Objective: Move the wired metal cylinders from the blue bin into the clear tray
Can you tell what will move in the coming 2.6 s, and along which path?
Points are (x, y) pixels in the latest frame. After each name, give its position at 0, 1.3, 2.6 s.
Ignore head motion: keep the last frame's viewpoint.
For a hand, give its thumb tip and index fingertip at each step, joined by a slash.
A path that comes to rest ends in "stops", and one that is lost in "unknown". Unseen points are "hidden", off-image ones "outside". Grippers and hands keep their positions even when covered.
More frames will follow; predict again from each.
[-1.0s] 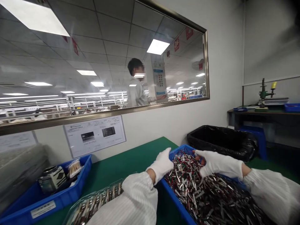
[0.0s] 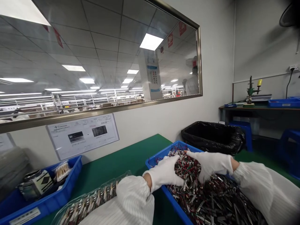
bunch of wired metal cylinders: (187, 168) (178, 160) (178, 159)
left hand: (184, 186)/(181, 157) (173, 163)/(179, 157) (174, 165)/(174, 154)
right hand: (200, 182)/(182, 154) (181, 163)/(174, 158) (188, 172)/(178, 155)

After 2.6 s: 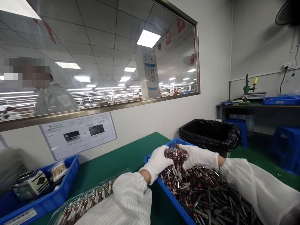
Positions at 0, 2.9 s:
bunch of wired metal cylinders: (176, 157) (182, 143)
left hand: (172, 163)/(172, 152) (185, 130)/(182, 132)
right hand: (185, 169)/(175, 153) (173, 138)/(171, 137)

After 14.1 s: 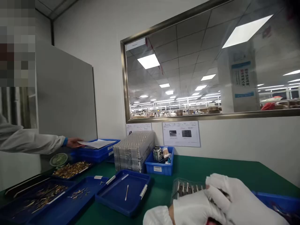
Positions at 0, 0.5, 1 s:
bunch of wired metal cylinders: (218, 209) (219, 202) (221, 195)
left hand: outside (231, 215)/(230, 222) (199, 176)/(196, 169)
right hand: (208, 187)/(216, 200) (206, 175)/(214, 192) (213, 168)/(217, 181)

